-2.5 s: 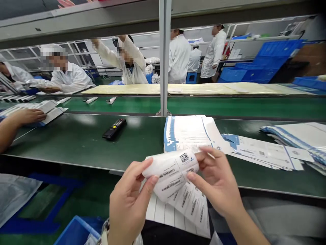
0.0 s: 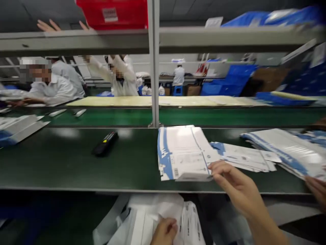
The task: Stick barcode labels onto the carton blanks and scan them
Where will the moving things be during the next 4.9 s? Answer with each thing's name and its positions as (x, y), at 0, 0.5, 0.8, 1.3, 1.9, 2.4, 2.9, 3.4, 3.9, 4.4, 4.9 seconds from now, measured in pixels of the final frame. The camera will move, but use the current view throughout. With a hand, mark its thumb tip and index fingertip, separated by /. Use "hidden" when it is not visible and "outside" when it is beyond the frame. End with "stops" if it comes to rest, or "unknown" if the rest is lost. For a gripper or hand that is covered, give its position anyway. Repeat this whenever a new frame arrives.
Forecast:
white barcode label: (194, 176) (180, 186) (184, 184) (185, 177) (185, 172) stops
right hand: (215, 176)/(215, 178) (198, 183)/(196, 185) (199, 183)/(196, 180) (197, 177)/(198, 178) (195, 172)/(196, 172) stops

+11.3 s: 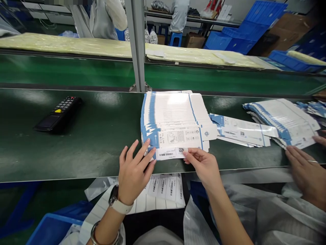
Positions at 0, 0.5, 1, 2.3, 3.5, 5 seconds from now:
left hand: (152, 161)/(156, 149) (152, 161)/(156, 149) (152, 161)/(156, 149) (153, 161)/(158, 154) (152, 162)/(158, 154) (201, 199)/(208, 179)
right hand: (184, 153)/(184, 152) (184, 152)/(184, 152) (184, 152)/(183, 152) (184, 152)/(183, 153) (186, 151)/(184, 151) (207, 140)/(219, 134)

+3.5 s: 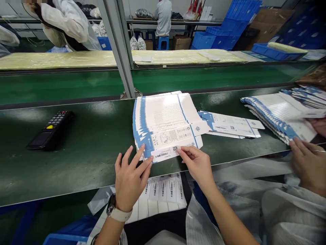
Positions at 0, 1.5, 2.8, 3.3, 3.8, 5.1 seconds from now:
barcode label backing strip: (158, 197) (158, 197) (158, 197) (158, 197) (158, 197) (110, 229)
white barcode label: (166, 153) (167, 153) (195, 142) hidden hidden hidden
blue and white carton blank: (171, 142) (171, 142) (204, 134) (223, 126) (232, 126) (232, 126)
left hand: (148, 166)/(153, 158) (198, 196)/(202, 176) (154, 175)/(153, 160) (156, 175)/(156, 160) (147, 189)/(152, 182) (118, 228)/(111, 218)
right hand: (179, 151)/(178, 151) (199, 138)/(210, 130) (244, 130)/(247, 131) (251, 121)/(260, 119) (182, 179)/(179, 179) (133, 221)/(132, 220)

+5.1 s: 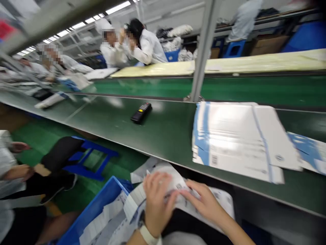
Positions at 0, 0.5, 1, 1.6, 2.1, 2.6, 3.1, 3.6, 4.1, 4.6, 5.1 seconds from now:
barcode label backing strip: (171, 185) (171, 184) (171, 183) (187, 192) (153, 169) stops
white barcode label: hidden hidden hidden (227, 161) (241, 166) (235, 169) (232, 166) (228, 166) (227, 166) stops

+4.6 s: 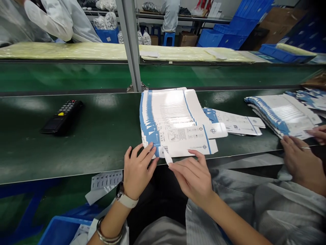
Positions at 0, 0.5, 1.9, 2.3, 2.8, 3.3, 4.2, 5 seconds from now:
white barcode label: (168, 157) (168, 157) (178, 160) (177, 157) (175, 162) (176, 170) (176, 158) (176, 158)
left hand: (155, 159)/(157, 148) (156, 160)/(158, 149) (156, 167)/(158, 155) (158, 166)/(158, 155) (153, 169)/(156, 164) (155, 175)/(158, 176) (163, 169)/(160, 147) (163, 169)/(160, 147)
right hand: (177, 166)/(169, 167) (179, 166)/(171, 168) (191, 158)/(190, 158) (188, 156)/(189, 156) (190, 159)/(191, 160) (195, 168)/(195, 169) (190, 156)/(191, 157) (190, 157)/(190, 157)

